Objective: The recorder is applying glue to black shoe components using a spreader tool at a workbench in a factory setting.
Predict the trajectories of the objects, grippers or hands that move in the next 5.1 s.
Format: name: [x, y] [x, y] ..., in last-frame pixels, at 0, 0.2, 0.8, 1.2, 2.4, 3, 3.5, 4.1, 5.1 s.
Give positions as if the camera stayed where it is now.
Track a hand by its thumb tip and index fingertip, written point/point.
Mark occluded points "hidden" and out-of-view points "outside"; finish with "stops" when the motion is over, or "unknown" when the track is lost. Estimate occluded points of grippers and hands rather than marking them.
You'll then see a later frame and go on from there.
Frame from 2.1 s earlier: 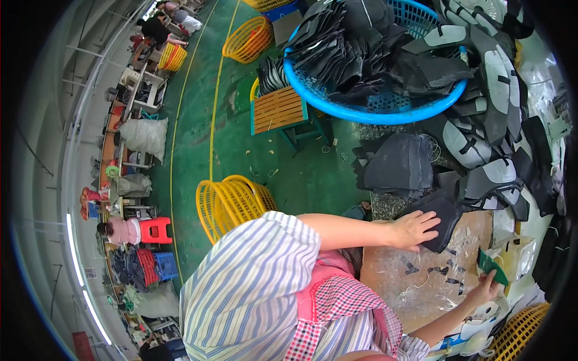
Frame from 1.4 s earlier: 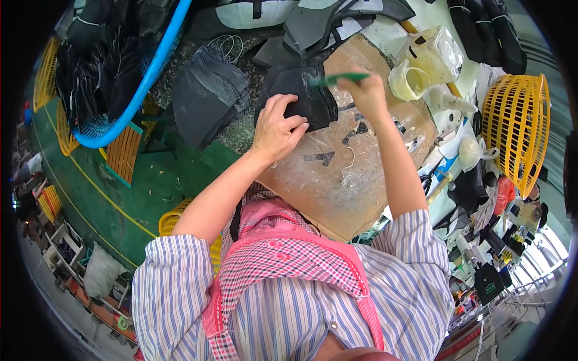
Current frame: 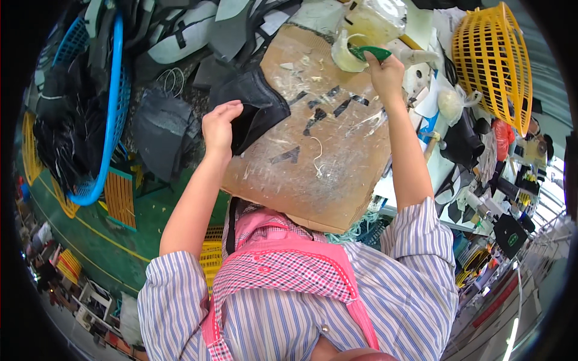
green glue spreader: [370, 54] [403, 59] [397, 64] [306, 81] [268, 86] [310, 90] [324, 109] [378, 59] [331, 81]
black fabric shoe piece: [247, 101] [227, 105] [154, 111] [253, 116] hidden hidden hidden hidden hidden
black fabric shoe piece: hidden hidden hidden hidden [241, 104] [241, 104] [248, 102] [235, 102] [266, 103]
left hand: [238, 107]/[241, 109] [209, 101]/[212, 100] [120, 116]/[122, 103] [241, 100]/[240, 93] [257, 140]/[254, 118] [254, 134]/[255, 116] [238, 109]/[236, 104] [194, 96]/[195, 79] [257, 111]/[244, 83]
right hand: [375, 52]/[378, 55] [400, 59]/[399, 58] [392, 65]/[395, 64] [307, 80]/[306, 78] [281, 92]/[274, 88] [306, 94]/[303, 89] [316, 117]/[310, 109] [367, 61]/[364, 62] [321, 83]/[322, 78]

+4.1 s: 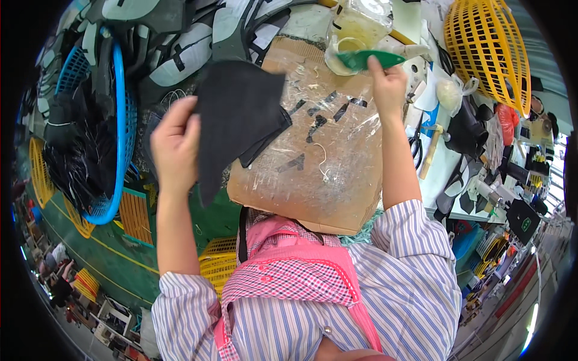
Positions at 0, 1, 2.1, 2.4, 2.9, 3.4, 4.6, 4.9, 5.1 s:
green glue spreader: [370, 60] [327, 86] [317, 121] [288, 77] [372, 51] [297, 79] [297, 139] [373, 61] [366, 53]
black fabric shoe piece: [235, 117] [267, 115] hidden hidden hidden hidden hidden hidden hidden
black fabric shoe piece: hidden hidden [259, 116] [259, 116] [254, 115] [119, 130] hidden hidden hidden
black fabric shoe piece: hidden hidden hidden hidden hidden [249, 118] [219, 94] [225, 134] [254, 127]
left hand: [195, 116]/[194, 99] [259, 123]/[244, 97] [188, 152]/[173, 140] [244, 146]/[233, 126] [276, 133]/[271, 130] [127, 164]/[117, 149] [198, 115]/[196, 102] [210, 119]/[211, 102] [231, 102]/[247, 109]
right hand: [360, 62]/[357, 64] [317, 89]/[318, 85] [317, 120]/[307, 113] [290, 82]/[288, 75] [368, 62]/[370, 61] [304, 77]/[302, 73] [296, 138]/[301, 132] [362, 67]/[361, 64] [382, 50]/[384, 50]

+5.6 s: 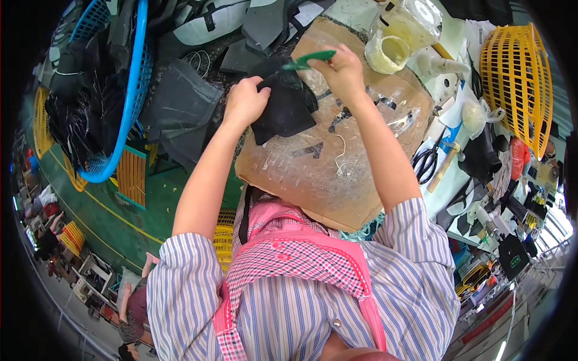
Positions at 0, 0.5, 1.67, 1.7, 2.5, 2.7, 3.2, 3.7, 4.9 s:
green glue spreader: [309, 61] [322, 100] [291, 48] [292, 45] [319, 56] [321, 78] [337, 124] [368, 93] [334, 81]
black fabric shoe piece: [282, 104] [283, 107] [185, 97] [185, 97] hidden hidden hidden hidden hidden
black fabric shoe piece: hidden hidden [278, 90] [278, 90] [266, 76] [240, 67] [179, 100] [179, 100] hidden
left hand: [268, 89]/[260, 83] [266, 101]/[270, 88] [286, 120]/[290, 104] [287, 119]/[290, 104] [246, 114]/[247, 95] [236, 118]/[242, 93] [278, 135]/[288, 118] [266, 86]/[277, 74] [286, 121]/[276, 87]
right hand: [315, 72]/[317, 67] [331, 95]/[333, 90] [303, 53]/[313, 52] [301, 47]/[311, 48] [318, 65]/[320, 60] [325, 83]/[325, 77] [345, 124]/[338, 119] [365, 95]/[371, 92] [339, 86]/[339, 79]

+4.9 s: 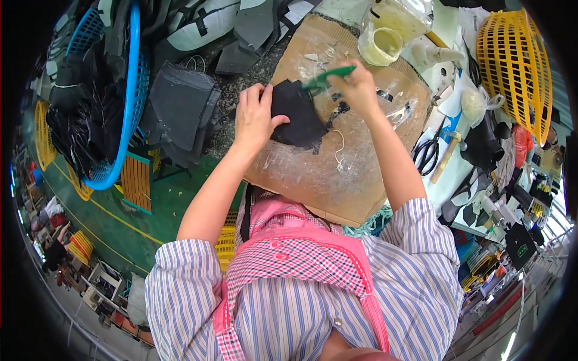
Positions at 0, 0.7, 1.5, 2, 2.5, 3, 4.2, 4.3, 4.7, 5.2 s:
green glue spreader: [329, 78] [360, 84] [357, 121] [370, 91] [394, 41] [403, 45] stops
black fabric shoe piece: [296, 115] [273, 116] [287, 119] [188, 100] [197, 85] hidden hidden hidden hidden hidden
stack of dark grey glued shoe pieces: [181, 112] [181, 112] [181, 112] [181, 112] [195, 102] [208, 119] [107, 83] stops
thick bundle of black shoe pieces: hidden hidden hidden hidden hidden [67, 93] [85, 76] [81, 78] [69, 83] [70, 52]
tied bundle of glue-edged dark pieces: hidden hidden hidden hidden hidden [68, 140] [76, 128] [84, 127] [92, 129] [72, 132]
white elastic band: hidden hidden hidden hidden hidden hidden [86, 68] [84, 73] [74, 77] [81, 41]
left hand: [285, 119]/[272, 87] [281, 145]/[288, 142] [276, 115]/[265, 92] [184, 113]/[161, 104] [168, 123]/[155, 125] [183, 144]/[179, 120] [54, 127]/[58, 123] [57, 126]/[62, 121] [64, 95]/[72, 91] [45, 131]/[61, 111]
right hand: [336, 81]/[335, 75] [352, 93]/[355, 85] [352, 125]/[354, 119] [375, 89]/[377, 85] [379, 52]/[407, 40] [241, 125]/[251, 104] [80, 70]/[87, 48] [80, 73]/[84, 54] [79, 74]/[74, 55] [83, 49]/[85, 19]

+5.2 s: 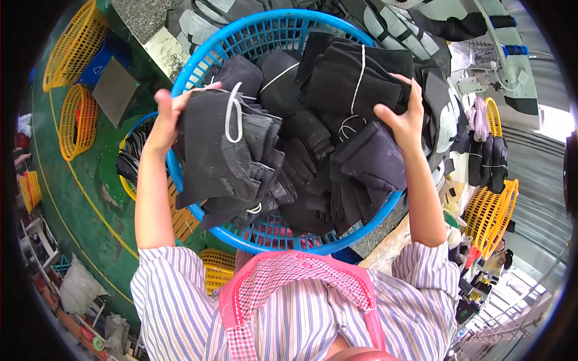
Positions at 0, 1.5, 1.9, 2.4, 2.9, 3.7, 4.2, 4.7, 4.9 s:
thick bundle of black shoe pieces: [357, 79] [460, 162] [432, 170] [441, 184] [454, 217] [406, 232] [409, 250] [383, 252] [387, 248]
bundle of black pieces tied with white loop: [237, 72] [238, 77] [237, 83] outside [414, 156] [377, 214] stops
tied bundle of glue-edged dark pieces: [226, 144] [208, 139] stops
white elastic band: [360, 79] [440, 198] [413, 194] [423, 209] [431, 232] [405, 255] [416, 251] [393, 253] [398, 249]
left hand: [173, 91]/[216, 89] [240, 87]/[219, 60] [233, 93]/[221, 70] [202, 17]/[167, 4] [368, 100]/[429, 66] [429, 256]/[439, 253] [404, 278]/[427, 247] [385, 273]/[397, 261] [383, 268]/[400, 252]
right hand: [372, 109]/[396, 78] [460, 212]/[461, 193] [435, 215]/[434, 197] [440, 226]/[438, 209] [441, 254]/[443, 239] [420, 258]/[415, 242] [414, 261]/[420, 245] [392, 267]/[398, 251] [406, 260]/[415, 248]

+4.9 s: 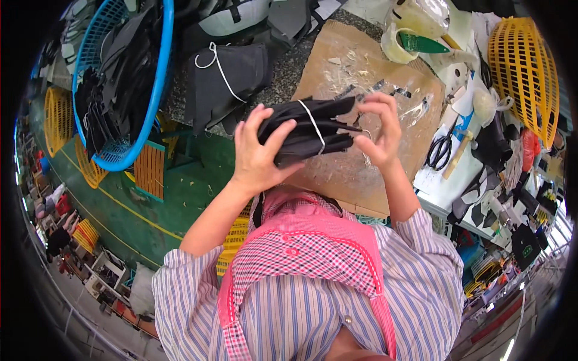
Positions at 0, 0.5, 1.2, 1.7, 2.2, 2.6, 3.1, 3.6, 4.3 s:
thick bundle of black shoe pieces: [305, 129] [306, 117] [317, 118] [316, 117] [316, 115] [308, 113] [323, 146] [330, 121] [329, 128]
white elastic band: [313, 125] [351, 130] [452, 117] [410, 75] [344, 31] stops
left hand: [296, 164]/[294, 125] [299, 141]/[288, 106] [314, 143]/[318, 110] unknown
right hand: [342, 142]/[348, 112] [388, 100]/[384, 103] [449, 126]/[457, 129] [446, 138]/[458, 130] [343, 137]/[364, 74] [327, 149]/[362, 83] [343, 172]/[379, 134] [377, 119]/[388, 100] [425, 46]/[428, 43]

